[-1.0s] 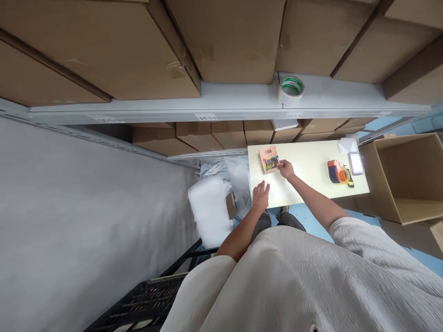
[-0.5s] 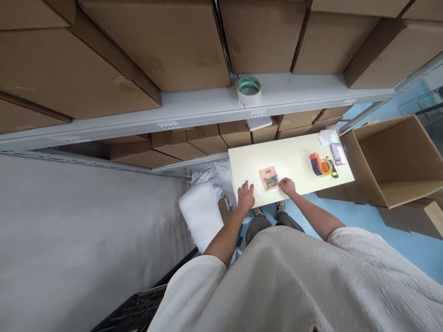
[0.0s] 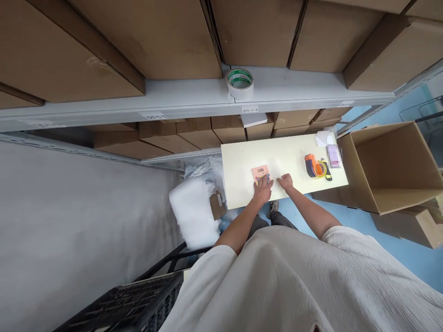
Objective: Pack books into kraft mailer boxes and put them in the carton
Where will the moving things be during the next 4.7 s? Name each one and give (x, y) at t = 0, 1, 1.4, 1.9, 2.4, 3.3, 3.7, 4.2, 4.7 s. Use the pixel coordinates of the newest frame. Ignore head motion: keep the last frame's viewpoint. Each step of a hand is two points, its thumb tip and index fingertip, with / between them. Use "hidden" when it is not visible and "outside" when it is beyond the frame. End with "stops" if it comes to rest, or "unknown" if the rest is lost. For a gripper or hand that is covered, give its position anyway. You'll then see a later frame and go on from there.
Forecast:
small pink book: (261, 176) (260, 175) (261, 176) (260, 173) (250, 175) (255, 177) (265, 170) stops
translucent white wrapping sheet: (269, 180) (262, 174) (262, 175) (261, 171) (251, 174) (255, 176) (265, 168) stops
left hand: (268, 192)/(273, 181) (258, 188)/(261, 176) (259, 189)/(261, 178) (262, 180)/(263, 176) (247, 182)/(250, 180) (250, 187)/(249, 180) (264, 182)/(264, 176) (281, 178)/(283, 173) (294, 182)/(297, 178)
right hand: (278, 180)/(282, 178) (265, 186)/(261, 182) (271, 182)/(269, 178) (266, 176)/(268, 177) (257, 179)/(256, 181) (262, 182)/(261, 179) (273, 174)/(272, 172) (304, 171)/(301, 168) (323, 178)/(323, 174)

